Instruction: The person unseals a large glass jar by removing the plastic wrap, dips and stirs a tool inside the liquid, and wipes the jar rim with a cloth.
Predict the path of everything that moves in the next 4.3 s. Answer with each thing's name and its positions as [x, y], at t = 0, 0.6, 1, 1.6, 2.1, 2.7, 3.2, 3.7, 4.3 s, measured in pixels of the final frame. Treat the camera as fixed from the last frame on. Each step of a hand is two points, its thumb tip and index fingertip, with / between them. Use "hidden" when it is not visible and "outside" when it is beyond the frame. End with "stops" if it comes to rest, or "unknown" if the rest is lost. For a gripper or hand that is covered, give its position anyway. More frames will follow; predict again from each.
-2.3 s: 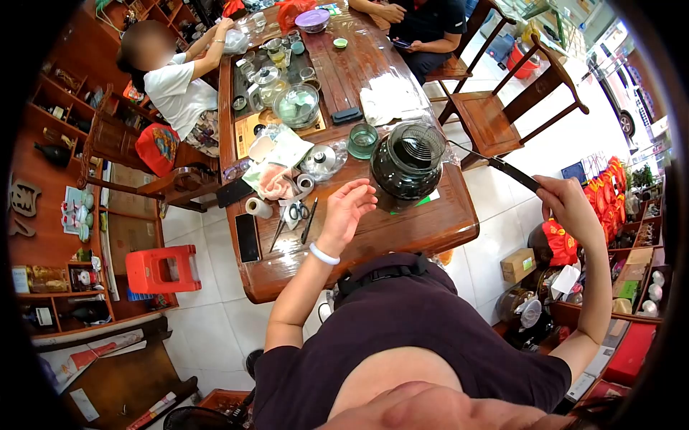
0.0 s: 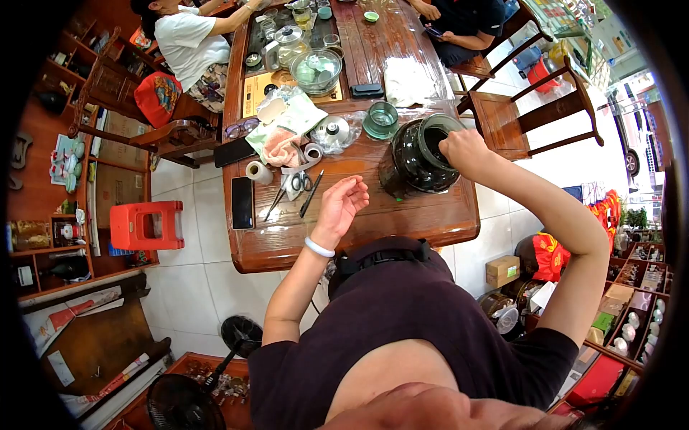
long-handled metal wire skimmer: hidden hidden hidden [453, 154] [448, 155] [457, 154] [479, 151] [493, 145] [494, 133]
right hand: [451, 152]/[452, 153] [454, 146]/[453, 145] [460, 149]/[457, 147] [462, 148]/[460, 147] [464, 149]/[468, 147] [494, 149]/[499, 153] [522, 153]/[522, 158] [536, 153]/[539, 161] [530, 143]/[530, 147]

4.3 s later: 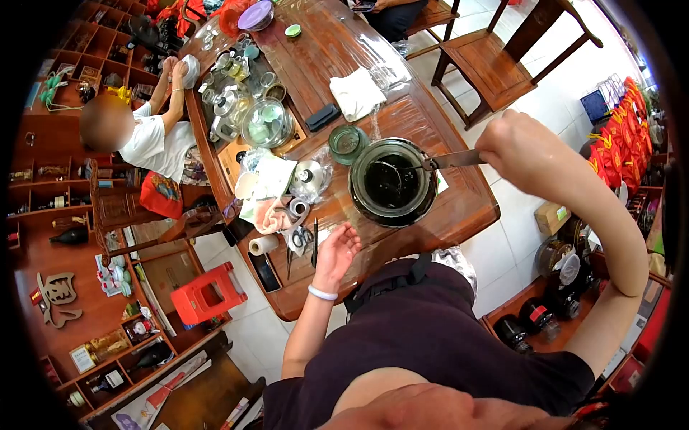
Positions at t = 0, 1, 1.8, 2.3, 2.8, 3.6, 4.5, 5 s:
long-handled metal wire skimmer: [430, 163] hidden hidden hidden hidden [388, 197] [415, 182] [433, 174]
left hand: [340, 228]/[348, 225] [325, 249]/[333, 244] [325, 247]/[333, 243] [324, 248]/[331, 243] [324, 248]/[331, 243] [325, 249]/[332, 245] [329, 246]/[335, 243] [334, 243]/[341, 239]
right hand: [490, 151]/[494, 155] [413, 197]/[410, 194] [404, 182]/[399, 178] [409, 179]/[401, 171] [408, 176]/[402, 169] [414, 185]/[432, 175] [483, 159]/[492, 166] [502, 145]/[507, 154]

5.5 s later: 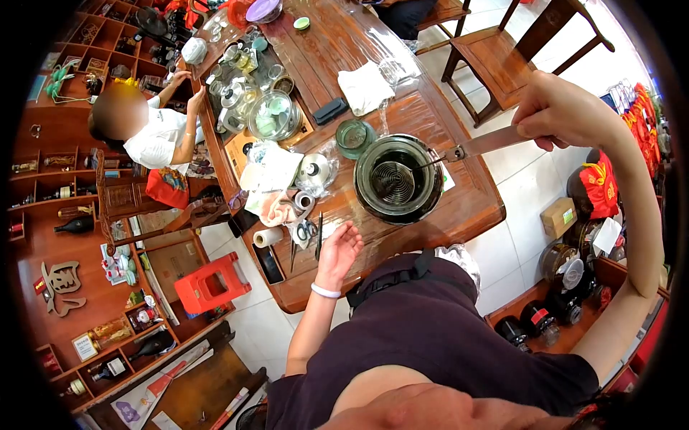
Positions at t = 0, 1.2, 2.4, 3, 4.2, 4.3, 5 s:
long-handled metal wire skimmer: [452, 155] [481, 183] hidden [479, 191] [478, 191] [479, 191] [487, 182]
left hand: [342, 227]/[350, 224] [344, 241]/[352, 238] [344, 253]/[351, 248] [342, 253]/[348, 249] [345, 253]/[352, 250] [345, 253]/[353, 249] [345, 262]/[350, 259]
right hand: [530, 131]/[537, 141] [560, 199]/[555, 198] unknown

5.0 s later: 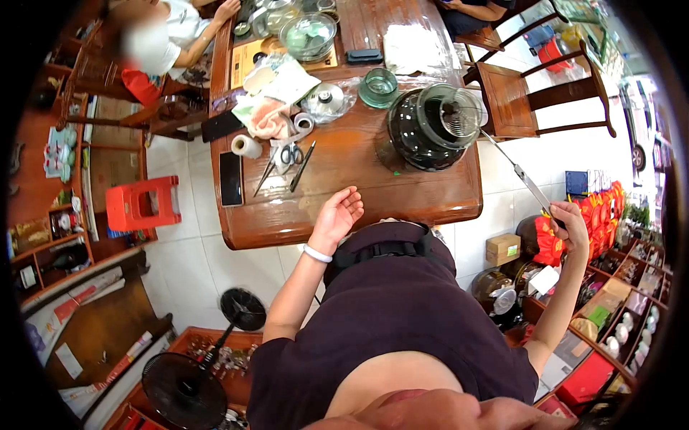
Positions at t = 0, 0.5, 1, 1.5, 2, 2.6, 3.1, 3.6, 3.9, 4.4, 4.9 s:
left hand: [344, 191]/[352, 189] [323, 196]/[330, 194] [313, 195]/[318, 195] [338, 184]/[344, 183] [352, 146]/[361, 133] [414, 156]/[396, 161] [419, 183]/[418, 181] [506, 183]/[520, 230] [571, 265]/[597, 341] [546, 327]/[568, 389] [484, 175]/[497, 207]
right hand: [553, 205]/[549, 212] [557, 206]/[555, 215] [547, 220]/[543, 228] [542, 223]/[535, 222] [544, 209]/[538, 211] [544, 206]/[538, 210] [544, 208]/[537, 210] [545, 208]/[538, 211] [544, 206]/[538, 209] [544, 208]/[538, 212] [548, 209]/[544, 217]

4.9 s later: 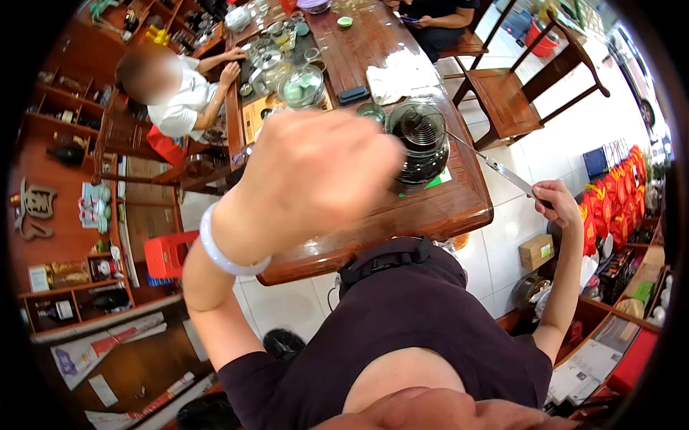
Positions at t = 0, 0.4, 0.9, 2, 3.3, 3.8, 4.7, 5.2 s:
long-handled metal wire skimmer: [480, 155] [482, 155] [485, 153] [486, 151] [479, 136] [484, 138] [482, 136] [463, 127]
left hand: [357, 158]/[349, 173] [349, 197]/[340, 200] [347, 216]/[340, 219] [354, 230]/[347, 233] [346, 231]/[338, 234] stops
right hand: [537, 187]/[535, 197] [537, 188]/[536, 197] [541, 184]/[541, 192] [545, 179]/[545, 189] [549, 151]/[549, 159] [550, 155]/[547, 159] [546, 147]/[544, 151] [528, 121]/[532, 132]

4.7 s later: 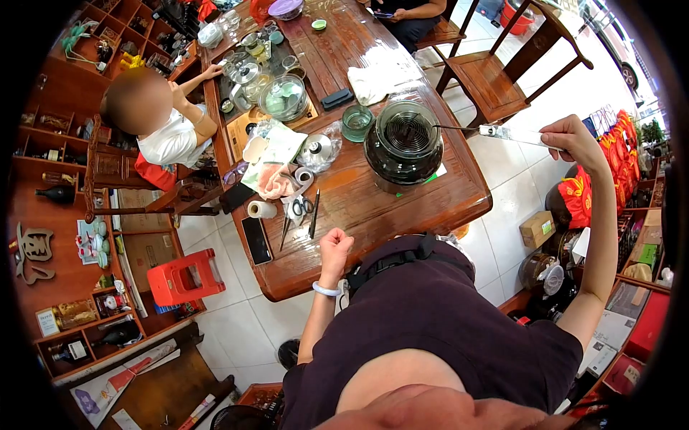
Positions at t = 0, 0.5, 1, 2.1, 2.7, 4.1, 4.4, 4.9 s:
long-handled metal wire skimmer: [476, 129] [457, 123] [433, 123] hidden hidden [417, 144] [413, 141] [411, 138]
left hand: [352, 237]/[346, 243] [347, 236]/[340, 243] [342, 238]/[336, 246] [339, 240]/[331, 246] [339, 239]/[331, 245] [334, 242]/[326, 248] [332, 239]/[324, 246] [331, 237]/[323, 244]
right hand: [542, 134]/[539, 138] [523, 111]/[527, 122] [477, 97]/[484, 102] [422, 113]/[418, 108] [409, 120]/[409, 116] [422, 130]/[424, 127] [421, 130]/[425, 131] [424, 125]/[429, 128]

